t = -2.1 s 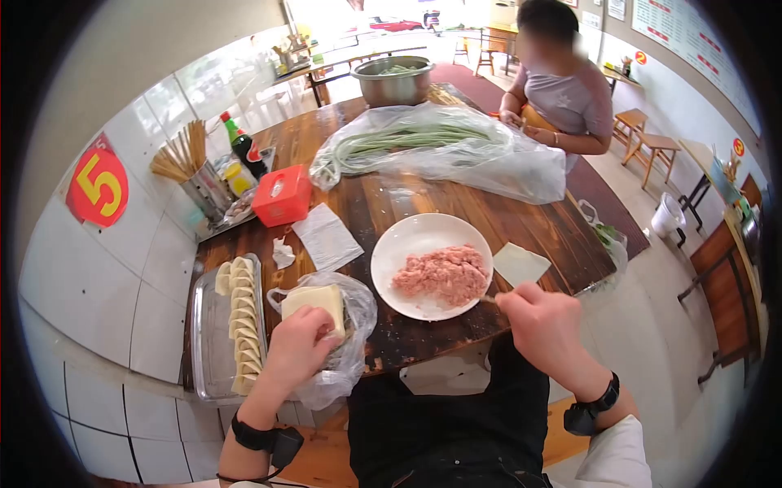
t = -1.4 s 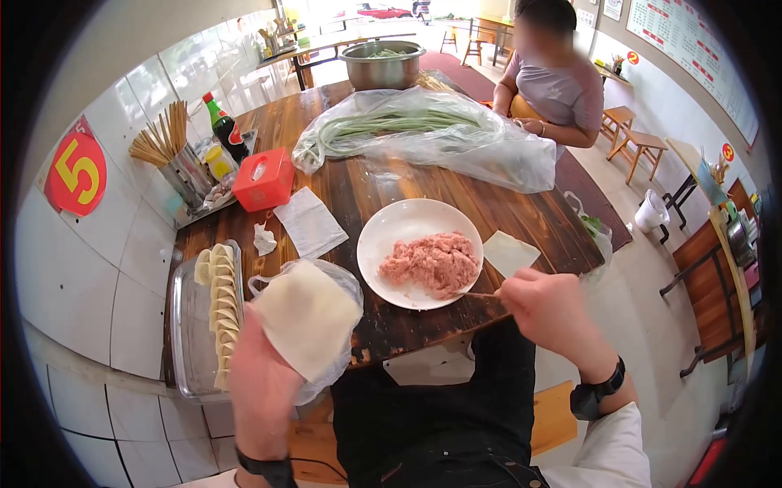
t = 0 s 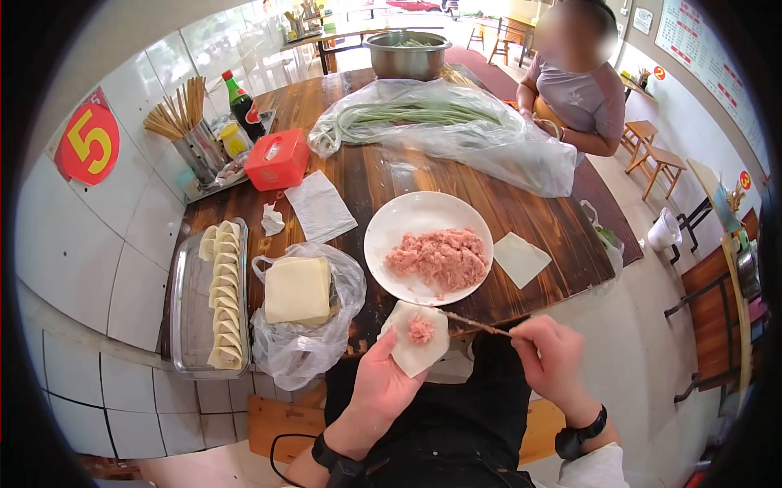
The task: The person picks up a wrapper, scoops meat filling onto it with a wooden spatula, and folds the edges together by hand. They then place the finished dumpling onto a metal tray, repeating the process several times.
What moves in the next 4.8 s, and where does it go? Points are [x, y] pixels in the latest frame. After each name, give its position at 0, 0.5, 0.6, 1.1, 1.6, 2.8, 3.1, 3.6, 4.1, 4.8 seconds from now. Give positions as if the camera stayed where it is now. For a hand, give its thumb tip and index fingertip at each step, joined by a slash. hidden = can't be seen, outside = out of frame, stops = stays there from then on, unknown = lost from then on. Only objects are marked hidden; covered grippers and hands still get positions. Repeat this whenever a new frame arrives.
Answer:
wooden spatula: [479, 325] [461, 294] [436, 343] [411, 323] [430, 328] [370, 324] [418, 293] [471, 282] [481, 283] [467, 294]
square dumpling wrapper: [415, 337] [410, 335] [403, 332] [384, 338] [395, 337] [398, 325] [395, 342] [180, 257] [203, 261] [202, 256]
left hand: [390, 328]/[411, 310] [386, 327]/[398, 297] [383, 323]/[398, 294] [377, 322]/[388, 296] [390, 321]/[400, 298] [407, 334]/[411, 311] [403, 343]/[397, 309] [193, 262]/[195, 241] [202, 262]/[202, 249] [210, 261]/[197, 240]
right hand: [515, 340]/[512, 333] [442, 331]/[440, 324] [430, 346]/[427, 331] [440, 338]/[440, 317] [433, 339]/[437, 333] [415, 321]/[419, 320] [409, 334]/[424, 329] [460, 328]/[464, 319] [473, 325]/[481, 321] [463, 326]/[474, 327]

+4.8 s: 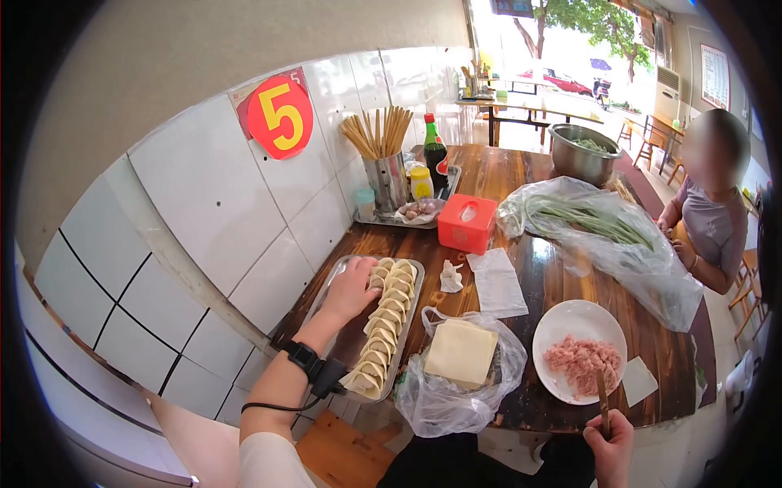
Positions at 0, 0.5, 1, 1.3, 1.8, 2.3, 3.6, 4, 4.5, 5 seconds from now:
square dumpling wrapper: [461, 350] [461, 350] [461, 350] [465, 348] [466, 348] [468, 350] [467, 351] [469, 351] [472, 353] [442, 308]
left hand: [376, 289]/[372, 264] [372, 257]/[367, 241] [475, 382]/[475, 367] [470, 366]/[466, 362] [462, 350]/[456, 353] [472, 354]/[466, 351] [467, 345]/[463, 348] [469, 340]/[461, 342] [466, 340]/[459, 343] [434, 294]/[443, 294]
right hand: [589, 425]/[596, 428] [609, 421]/[611, 420] [626, 419]/[624, 414] [627, 421]/[627, 419] [627, 416]/[624, 414] [627, 412]/[625, 411] [624, 413]/[623, 411] [624, 411]/[622, 409] [623, 414]/[623, 411] [628, 418]/[628, 418]

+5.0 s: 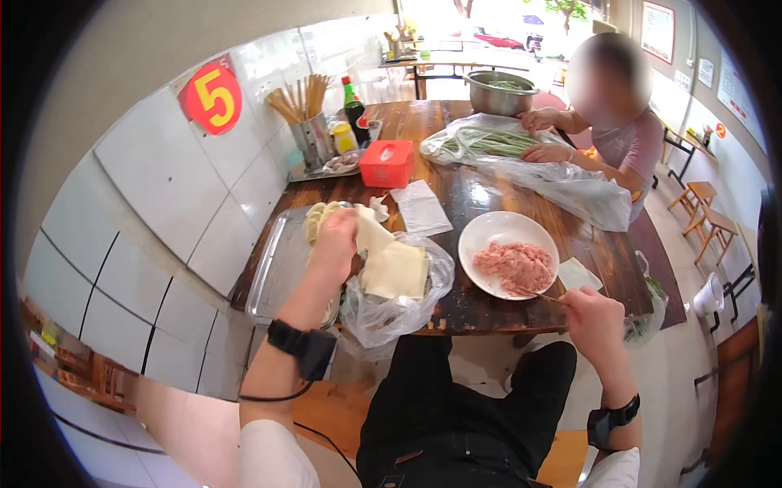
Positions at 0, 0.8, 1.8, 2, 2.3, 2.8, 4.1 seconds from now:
wooden spatula: [549, 298] [532, 270] [537, 273] [537, 283] [532, 298] [539, 293] [530, 302]
square dumpling wrapper: [370, 232] [489, 357] [491, 352] [484, 323] [494, 317] [494, 316] [487, 299]
left hand: [357, 215]/[366, 216] [483, 358]/[491, 347] [470, 339]/[495, 335] [469, 313]/[489, 307] [477, 300]/[497, 291] [477, 300]/[496, 294] [466, 291]/[485, 279]
right hand: [569, 304]/[569, 303] [564, 289]/[564, 287] [568, 283]/[566, 280] [567, 289]/[565, 288] [561, 309]/[558, 307] [568, 306]/[565, 302] [557, 323]/[556, 311]

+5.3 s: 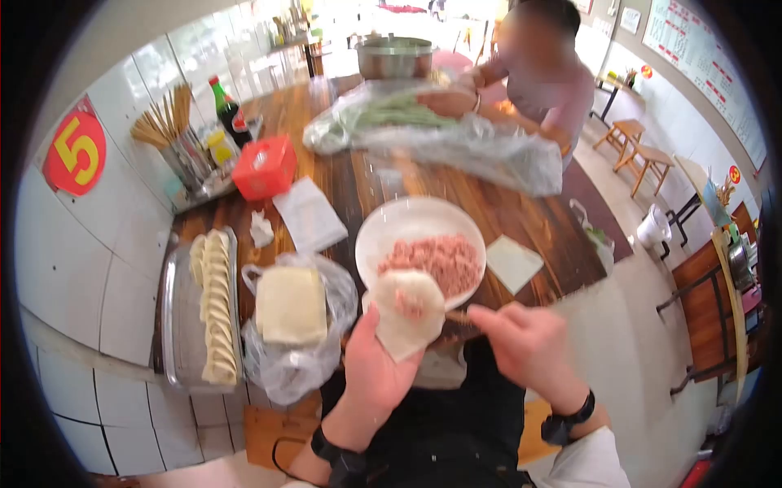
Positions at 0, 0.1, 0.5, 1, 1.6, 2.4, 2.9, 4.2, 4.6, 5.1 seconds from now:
wooden spatula: [457, 317] [447, 316] [470, 262] [379, 333] [439, 327] [444, 304] [392, 317] [435, 288] [474, 284] [450, 294]
square dumpling wrapper: [404, 312] [402, 313] [422, 324] [403, 314] [405, 347] [397, 338] [401, 341] [271, 350] [192, 281] [197, 278]
left hand: [374, 305]/[396, 281] [375, 304]/[395, 280] [393, 313]/[416, 290] [388, 319]/[410, 293] [401, 327]/[413, 304] [379, 327]/[394, 308] [394, 330]/[401, 330] [273, 349]/[264, 300] [192, 281]/[194, 264] [196, 290]/[195, 275]
right hand: [498, 328]/[477, 312] [495, 326]/[479, 312] [455, 305]/[450, 300] [410, 341]/[415, 329] [468, 336]/[477, 326] [415, 353]/[424, 348] [427, 336]/[424, 327] [434, 349]/[441, 324] [471, 327]/[478, 319] [452, 332]/[460, 329]

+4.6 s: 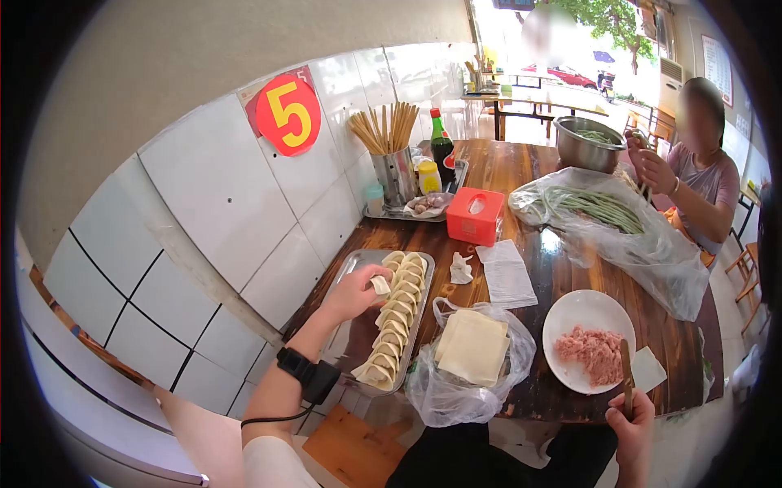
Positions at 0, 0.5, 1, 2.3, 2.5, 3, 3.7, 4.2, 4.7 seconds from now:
wooden spatula: [627, 377] [608, 380] [603, 386] [596, 384] [590, 387] [600, 389] [605, 384] [608, 380] [606, 387]
square dumpling wrapper: [473, 346] [473, 346] [473, 346] [473, 346] [473, 346] [473, 346] [475, 334] [540, 470] [532, 430]
left hand: [382, 286]/[389, 272] [379, 295]/[385, 282] [379, 277]/[374, 260] [371, 311]/[383, 305] [374, 310]/[383, 302] [440, 339]/[444, 324] [469, 331]/[483, 324] [543, 450]/[559, 451] [522, 421]/[545, 410]
right hand: [610, 411]/[617, 406] [596, 411]/[603, 410] [595, 415]/[601, 414] [611, 406]/[614, 401] [607, 407]/[609, 402] [612, 411]/[616, 409] [622, 383]/[623, 379] [624, 393]/[624, 389] [628, 396]/[629, 398]

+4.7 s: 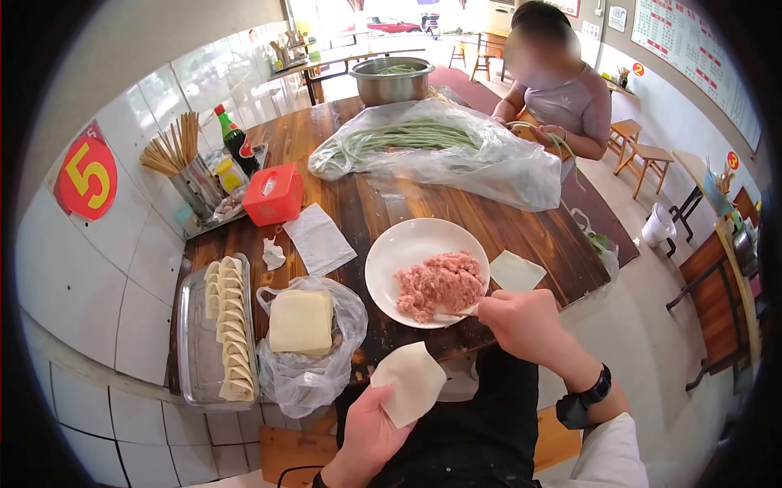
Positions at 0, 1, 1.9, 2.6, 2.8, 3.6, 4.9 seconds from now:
wooden spatula: [459, 315] [450, 325] [444, 309] [441, 319] [450, 332] [469, 303] [465, 297]
square dumpling wrapper: [408, 382] [413, 351] [409, 351] [411, 351] [411, 350] [420, 358] [407, 354]
left hand: [381, 382]/[403, 360] [388, 338]/[406, 322] [382, 338]/[402, 322] [383, 339]/[402, 323] [382, 339]/[403, 322] [395, 352]/[408, 327] [396, 339]/[405, 316]
right hand: [493, 314]/[494, 316] [484, 332]/[486, 330] [482, 317]/[477, 315] [477, 321]/[479, 323] [483, 338]/[481, 337] [449, 346]/[446, 344] [487, 306]/[495, 302]

